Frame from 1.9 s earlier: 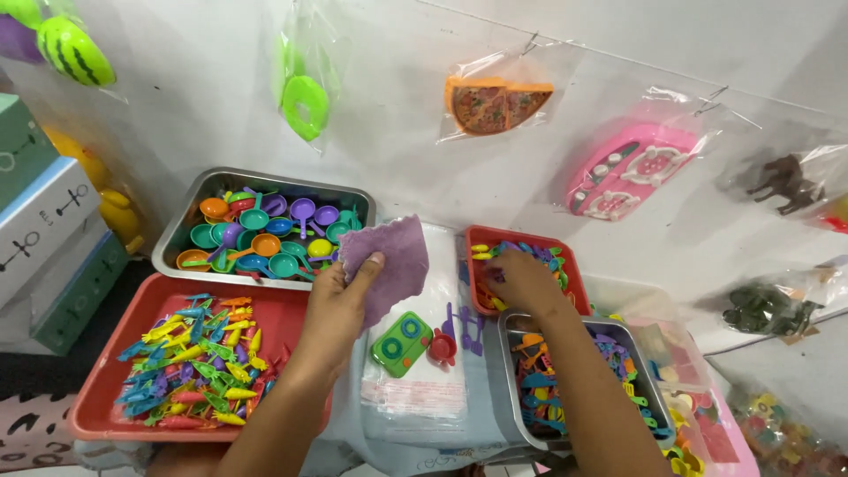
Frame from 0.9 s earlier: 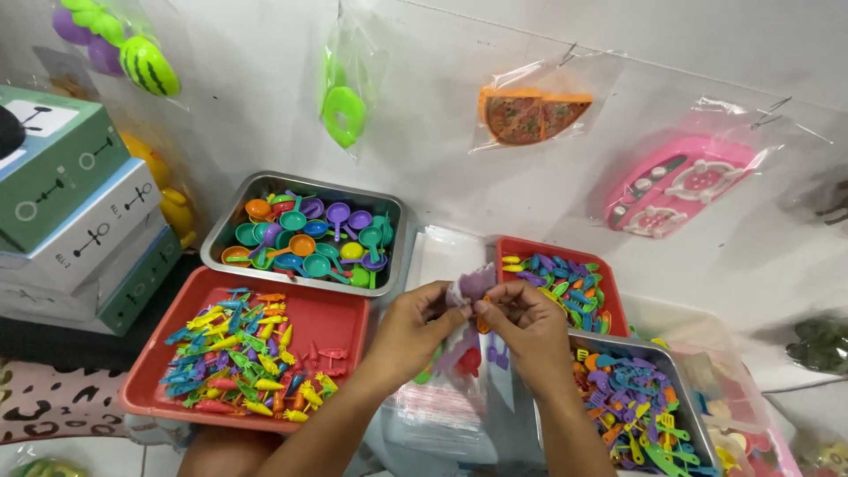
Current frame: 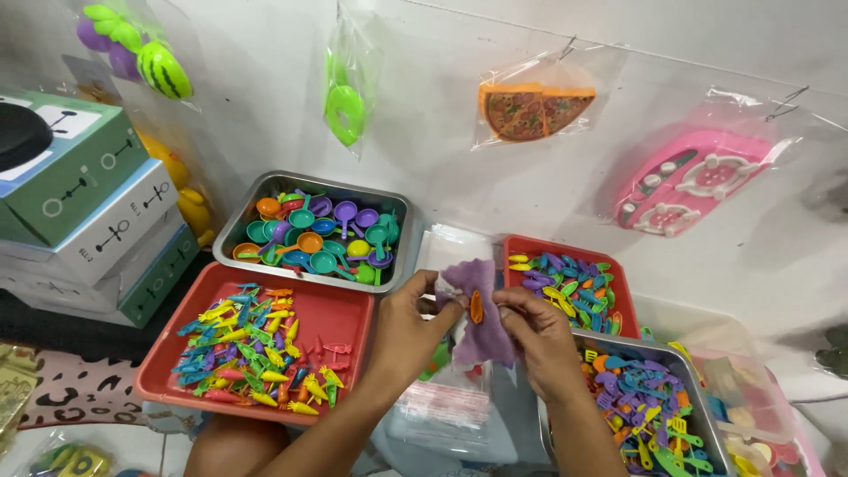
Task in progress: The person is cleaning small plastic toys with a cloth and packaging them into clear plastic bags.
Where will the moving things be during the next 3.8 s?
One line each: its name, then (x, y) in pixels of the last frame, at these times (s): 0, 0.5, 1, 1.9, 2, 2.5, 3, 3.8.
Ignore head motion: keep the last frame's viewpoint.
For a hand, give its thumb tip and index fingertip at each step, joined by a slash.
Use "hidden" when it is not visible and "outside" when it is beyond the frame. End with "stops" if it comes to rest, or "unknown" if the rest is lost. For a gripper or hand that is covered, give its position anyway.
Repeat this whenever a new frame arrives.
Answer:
purple cloth: (477, 315) (479, 304) (479, 313) (472, 315) (478, 315) (479, 328) (475, 284) (444, 292)
left hand: (460, 310)/(455, 286) (473, 318)/(473, 294) (463, 323)/(470, 302) (459, 321)/(466, 299) (472, 326)/(472, 303) (482, 324)/(478, 328) (476, 321)/(478, 298) (426, 283)/(437, 280)
right hand: (503, 316)/(495, 297) (488, 317)/(485, 303) (486, 320)/(487, 321) (490, 318)/(501, 290) (490, 320)/(492, 302) (500, 322)/(495, 307) (502, 312)/(502, 296) (488, 320)/(490, 309)

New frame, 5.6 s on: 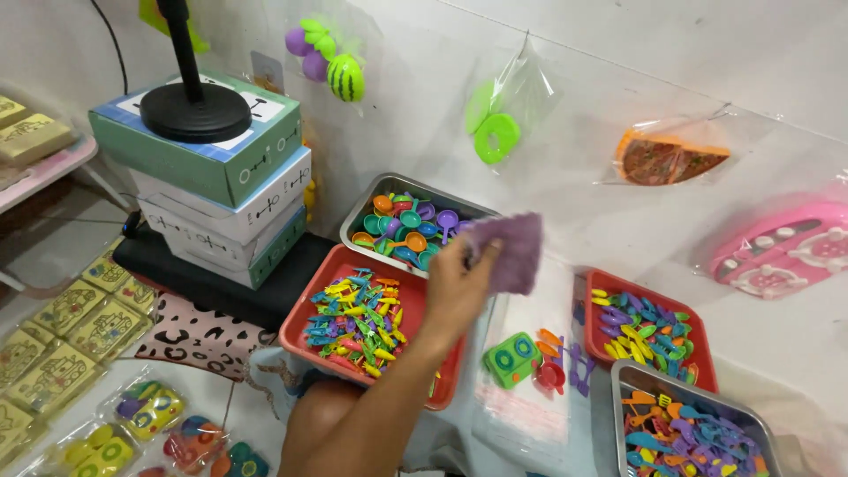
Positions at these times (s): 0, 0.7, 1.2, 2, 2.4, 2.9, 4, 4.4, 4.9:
purple cloth: (509, 250) (375, 208) (458, 232) (581, 346) (575, 372) (584, 341) (579, 355) (557, 330) (576, 331)
teal toy pan: hidden hidden (517, 227) (583, 323) hidden hidden hidden (605, 350) hidden
left hand: (494, 243)/(496, 237) (352, 201)/(360, 203) (445, 222)/(458, 224) (581, 332)/(582, 321) (562, 367)/(584, 349) (572, 335)/(586, 308) (593, 359)/(595, 334) (560, 324)/(567, 315) (567, 337)/(581, 337)

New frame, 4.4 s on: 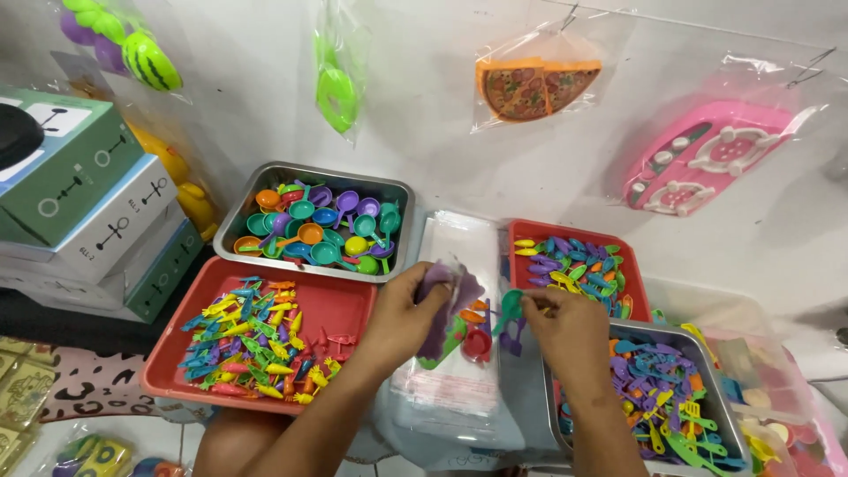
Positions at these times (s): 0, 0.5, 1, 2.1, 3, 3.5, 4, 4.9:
purple cloth: (447, 299) (469, 295) (484, 329) (507, 289) (468, 312) (480, 317) (484, 308) (471, 282)
yellow toy vegetable pair: hidden hidden hidden (287, 314) hidden hidden (463, 308) hidden
left hand: (447, 293)/(456, 281) (456, 305)/(474, 300) (424, 343)/(454, 305) (283, 324)/(278, 315) (446, 330)/(463, 299) (454, 326)/(469, 294) (468, 322)/(465, 312) (454, 297)/(454, 281)
right hand: (524, 301)/(523, 295) (482, 314)/(481, 285) (532, 338)/(497, 296) (529, 280)/(531, 279) (476, 316)/(482, 303) (490, 311)/(491, 304) (491, 293)/(485, 311) (495, 303)/(487, 286)

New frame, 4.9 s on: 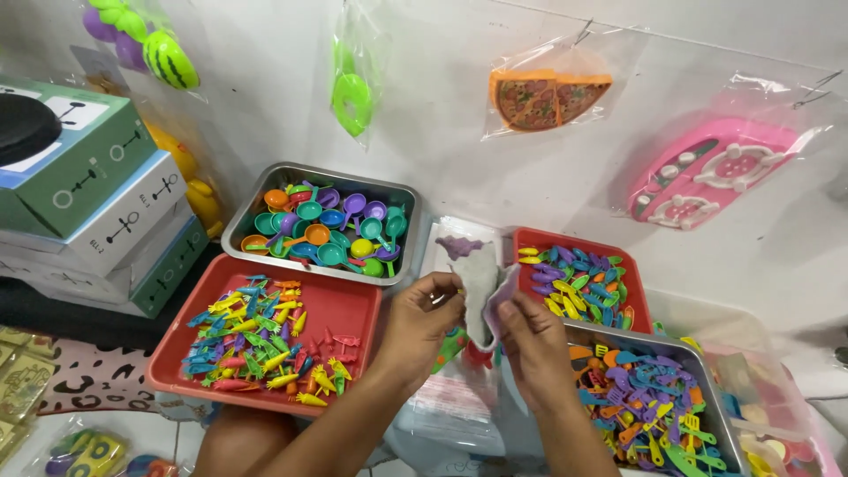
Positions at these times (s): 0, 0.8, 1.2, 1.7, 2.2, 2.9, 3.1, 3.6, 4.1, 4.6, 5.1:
purple cloth: (481, 289) (499, 305) (499, 296) (514, 292) (535, 300) (499, 351) (500, 355) (488, 354) (485, 355) (486, 347) (494, 348)
yellow toy vegetable pair: hidden hidden (501, 294) (479, 284) (466, 342) hidden hidden hidden hidden hidden hidden
left hand: (464, 303)/(465, 287) (479, 323)/(486, 306) (483, 315)/(489, 301) (462, 301)/(470, 290) (450, 330)/(453, 303) (494, 327)/(500, 315) (489, 321)/(500, 336) (484, 319)/(493, 320) (478, 307)/(484, 313) (489, 316)/(491, 313) (493, 342)/(493, 315)
right hand: (504, 311)/(496, 293) (494, 327)/(500, 303) (505, 317)/(502, 303) (541, 296)/(529, 295) (547, 301)/(551, 303) (529, 323)/(524, 307) (524, 328)/(520, 307) (520, 324)/(526, 313) (517, 333)/(524, 330) (510, 317)/(518, 310) (510, 334)/(513, 317)

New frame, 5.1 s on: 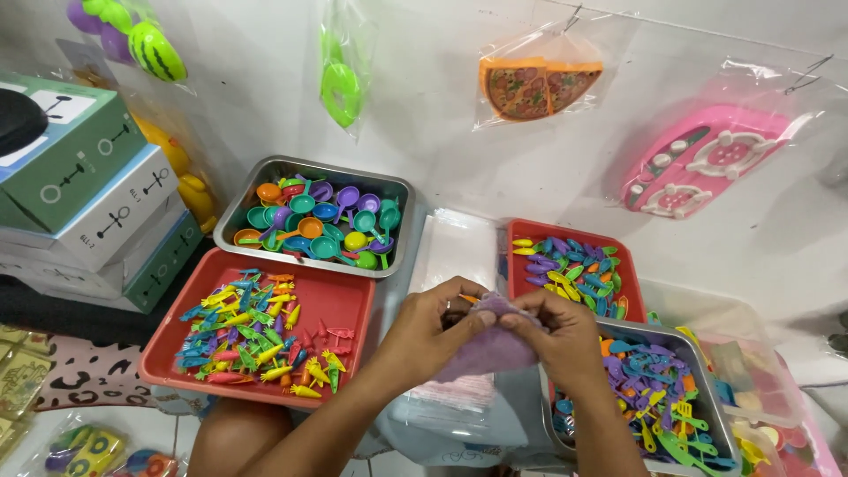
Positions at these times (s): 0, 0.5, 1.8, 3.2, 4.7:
purple cloth: (490, 341) (499, 363) (478, 241) stops
teal toy pan: (492, 324) (492, 324) (492, 324) (480, 325) (466, 298)
left hand: (487, 334)/(488, 307) (479, 370)/(469, 355) (416, 325)/(435, 314) (425, 343)/(427, 312) (413, 339)/(428, 323)
right hand: (505, 327)/(508, 309) (523, 343)/(521, 325) (500, 343)/(498, 321) (496, 345)/(492, 329) (455, 344)/(464, 336)

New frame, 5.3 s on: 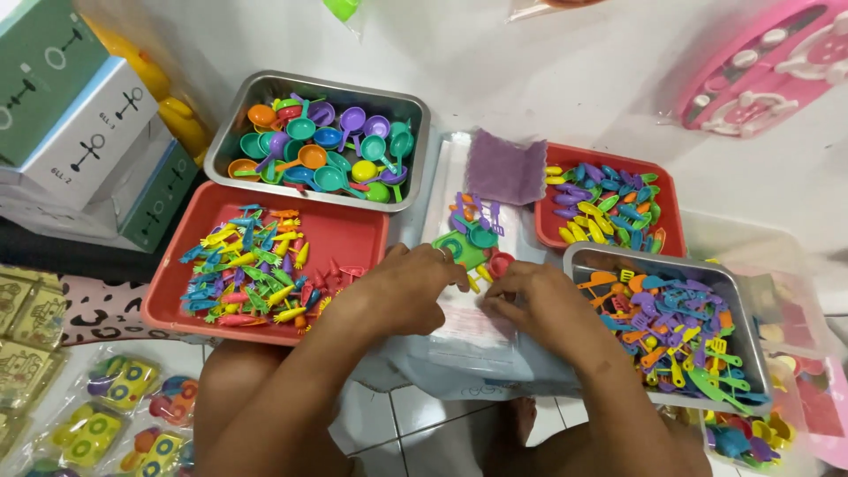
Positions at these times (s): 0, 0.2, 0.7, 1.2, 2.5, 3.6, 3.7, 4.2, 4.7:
red toy pot: (501, 265) (521, 275) stops
clear plastic bag: (474, 285) (474, 285) (473, 287) (469, 285) (458, 292) (467, 335) (459, 334) (499, 262) (501, 262)
left hand: (430, 311)/(457, 294) (428, 317)/(451, 288) (443, 290)/(454, 276) (463, 287)/(458, 284) (421, 287)/(428, 296) (478, 302)/(501, 304) (492, 304)/(502, 307) (497, 280)/(509, 255) (496, 261)/(500, 251)
right hand: (493, 308)/(490, 303) (493, 305)/(492, 302) (503, 287)/(499, 288) (480, 285)/(475, 279) (567, 302)/(514, 255) (509, 339)/(451, 295) (497, 344)/(446, 292) (526, 269)/(520, 256) (537, 262)/(541, 236)

